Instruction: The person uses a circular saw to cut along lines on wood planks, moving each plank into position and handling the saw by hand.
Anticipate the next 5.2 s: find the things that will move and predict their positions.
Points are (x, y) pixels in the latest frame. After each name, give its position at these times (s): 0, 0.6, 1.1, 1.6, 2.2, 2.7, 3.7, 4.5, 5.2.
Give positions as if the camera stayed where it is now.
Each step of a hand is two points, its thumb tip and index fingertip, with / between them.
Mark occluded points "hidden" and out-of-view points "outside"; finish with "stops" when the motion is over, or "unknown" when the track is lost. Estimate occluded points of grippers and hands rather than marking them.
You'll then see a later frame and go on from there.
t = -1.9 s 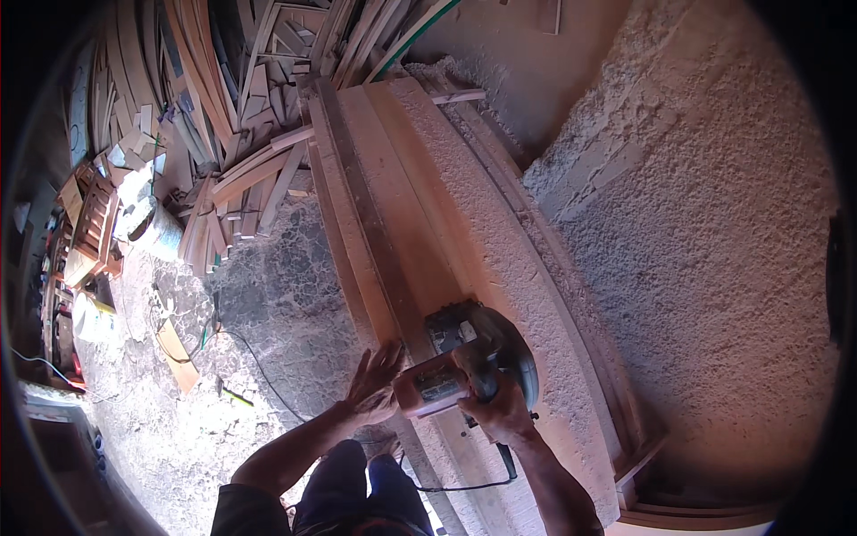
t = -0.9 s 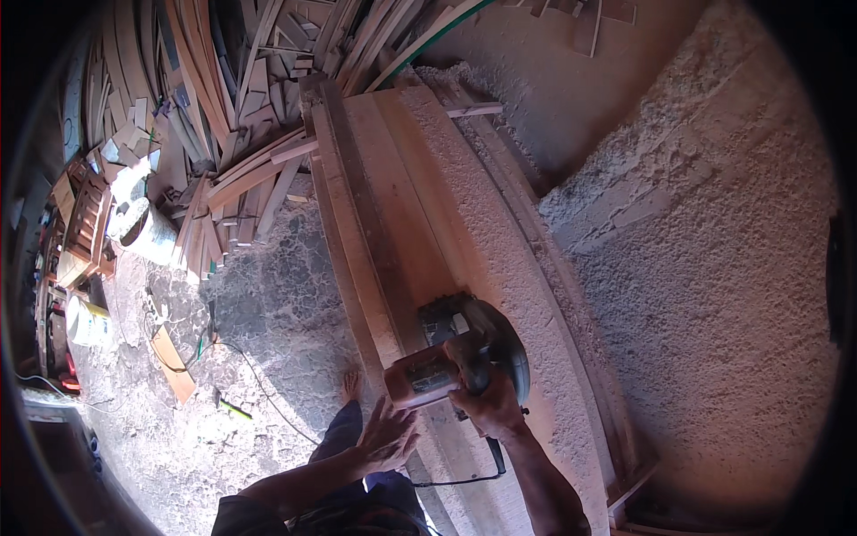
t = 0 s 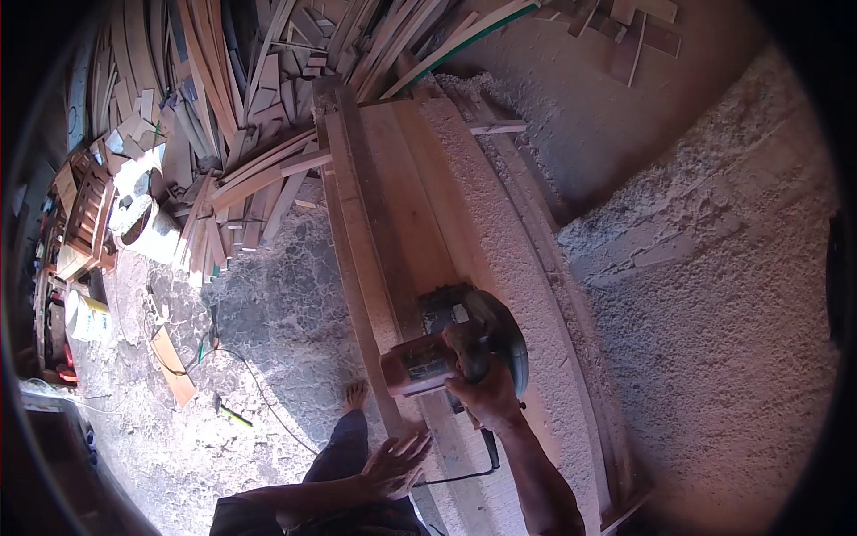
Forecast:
red and grey circular saw: (458, 348) (451, 326) (442, 303) (432, 270) (421, 238) (413, 216) (406, 186) (393, 162) (385, 136)
left hand: (420, 472)/(430, 445) (362, 305)/(361, 269) (366, 306)/(376, 272) (379, 315)/(387, 287) (369, 305)/(383, 274) (370, 315)/(381, 276) (359, 235)/(365, 207) (356, 234)/(361, 214) (357, 237)/(362, 207)
right hand: (449, 383)/(458, 367) (442, 362)/(452, 350) (434, 339)/(443, 326) (420, 303)/(431, 288) (411, 260)/(420, 245) (400, 236)/(412, 221) (389, 205)/(403, 196) (382, 174)/(394, 168) (374, 143)/(380, 136)

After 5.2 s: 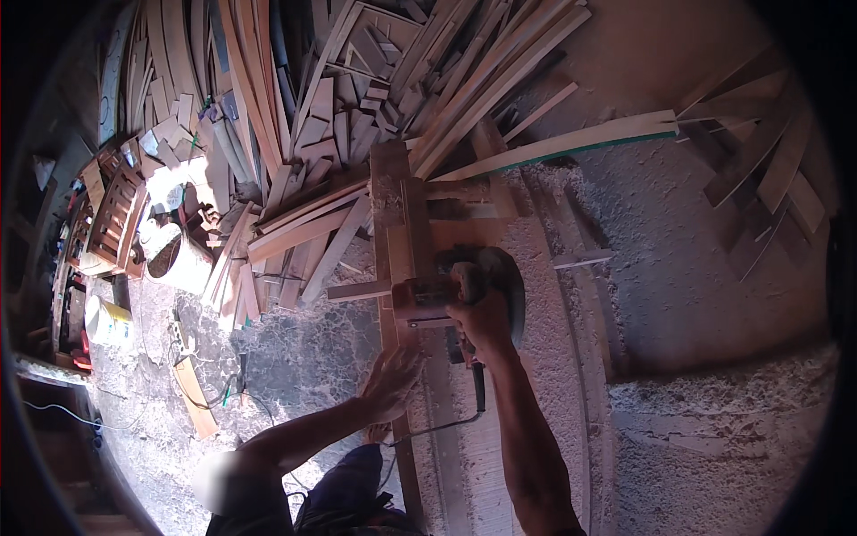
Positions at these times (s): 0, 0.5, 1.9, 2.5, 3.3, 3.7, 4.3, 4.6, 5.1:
red and grey circular saw: (463, 292) (460, 268) (452, 224) (449, 209) (519, 285) (532, 496) outside outside outside
wide wooden plank with guide strip: (489, 480) (489, 480) (489, 480) (489, 480) (489, 480) (489, 480) (489, 480) (489, 480) (468, 470)
left hand: (413, 387)/(422, 357) (416, 388)/(425, 358) (403, 397)/(424, 363) (408, 388)/(425, 362) (399, 386)/(422, 356) (399, 380)/(418, 350) (383, 392)/(382, 382) (382, 437)/(398, 459) (409, 471)/(421, 480)
right hand: (449, 307)/(456, 285) (447, 282)/(452, 266) (439, 232)/(448, 225) (436, 211)/(441, 209) (500, 330)/(517, 303) (499, 535)/(516, 526) outside outside outside

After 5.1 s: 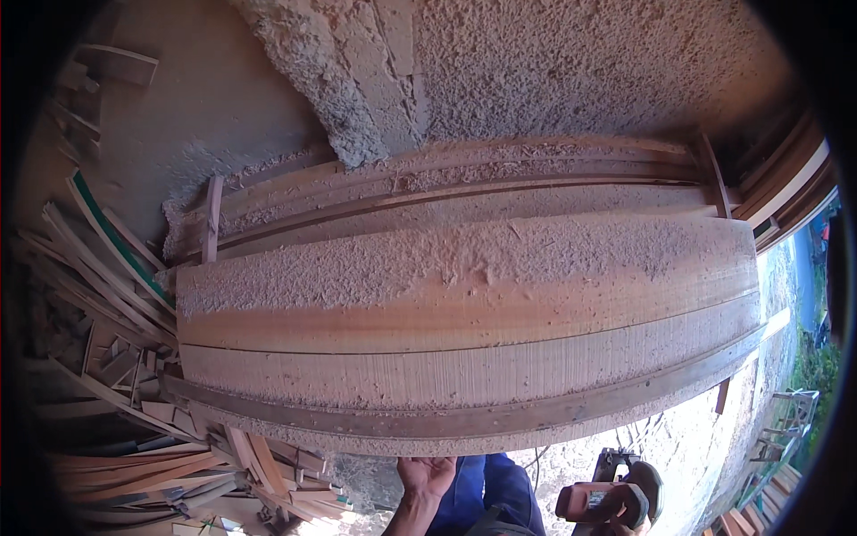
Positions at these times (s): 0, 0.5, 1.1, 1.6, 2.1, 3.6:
red and grey circular saw: (615, 496) (628, 484) (631, 479) (621, 471) (613, 482) (610, 495)
wide wooden plank with guide strip: (462, 335) (498, 328) (495, 325) (469, 342) (471, 336) (556, 323)
left hand: (406, 436)/(422, 425) (422, 442)/(437, 426) (420, 421)/(444, 402) (438, 236)/(424, 224) (472, 228)/(457, 230) (429, 228)/(419, 228)
right hand: (602, 499)/(613, 477) (624, 496)/(634, 478) (627, 481)/(635, 464) (610, 467)/(617, 451) (599, 486)/(609, 471) (594, 505)/(603, 499)

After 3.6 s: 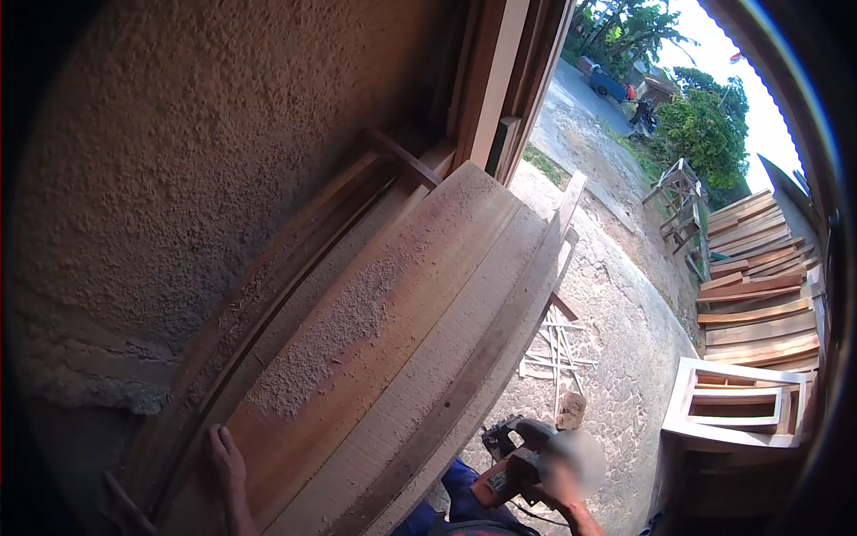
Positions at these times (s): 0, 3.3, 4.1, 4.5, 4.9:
red and grey circular saw: (530, 465) hidden (536, 452) (561, 432) (580, 426)
wide wooden plank with guide strip: (355, 409) (299, 484) (349, 415) (348, 393) (365, 387)
left hand: (222, 428)/(220, 428) outside (380, 495)/(404, 477) (397, 455)/(410, 433) (392, 454)/(401, 432)

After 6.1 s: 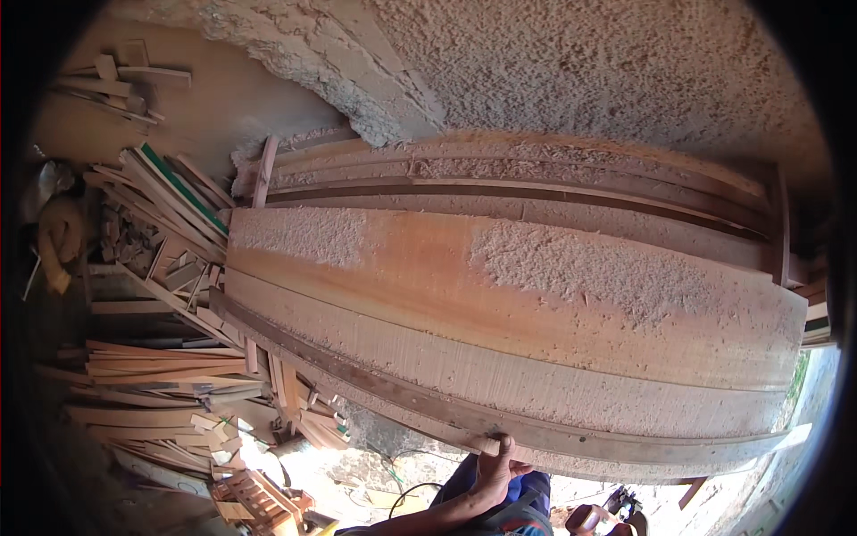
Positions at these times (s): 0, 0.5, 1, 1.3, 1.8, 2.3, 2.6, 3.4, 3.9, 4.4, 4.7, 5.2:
red and grey circular saw: (607, 516) (609, 495) (636, 514) (649, 523) outside hidden hidden hidden (803, 417) (798, 415) stops
wide wooden plank with guide strip: (495, 342) (486, 333) (484, 332) (512, 332) (548, 313) (588, 333) stops
left hand: (507, 441)/(513, 439) (513, 441)/(514, 438) (508, 440)/(509, 437) (486, 426)/(482, 421) (546, 406)/(522, 390) (578, 443)/(550, 429) (719, 531)/(735, 501) (624, 531)/(598, 502) (658, 444)/(614, 456) (655, 440)/(606, 454) (653, 437)/(607, 454) unknown
right hand: (599, 496)/(607, 487) (611, 473)/(617, 466) (619, 476)/(624, 469) (651, 526)/(655, 520) unknown

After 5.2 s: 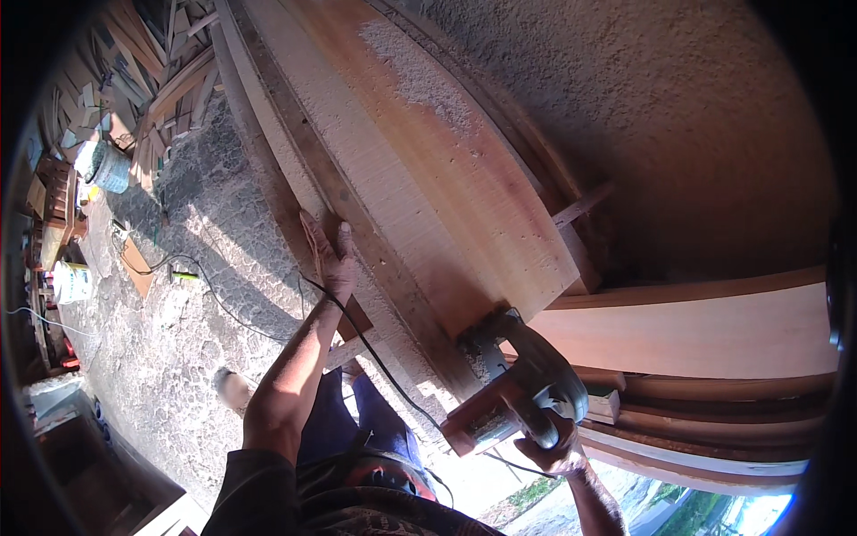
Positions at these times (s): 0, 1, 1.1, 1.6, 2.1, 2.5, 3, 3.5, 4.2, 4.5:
red and grey circular saw: (516, 385) (511, 373) (510, 370) (500, 352) (485, 331) (470, 312) (456, 289) (439, 259) (404, 207) (389, 185)
right hand: (519, 445)/(525, 420) (515, 435)/(521, 412) (513, 433)/(519, 407) (502, 412)/(506, 383) (489, 390)/(493, 366) (473, 368)/(482, 355) (458, 349)/(463, 308) (436, 314)/(443, 275) (396, 258)/(409, 241) (382, 234)/(393, 202)

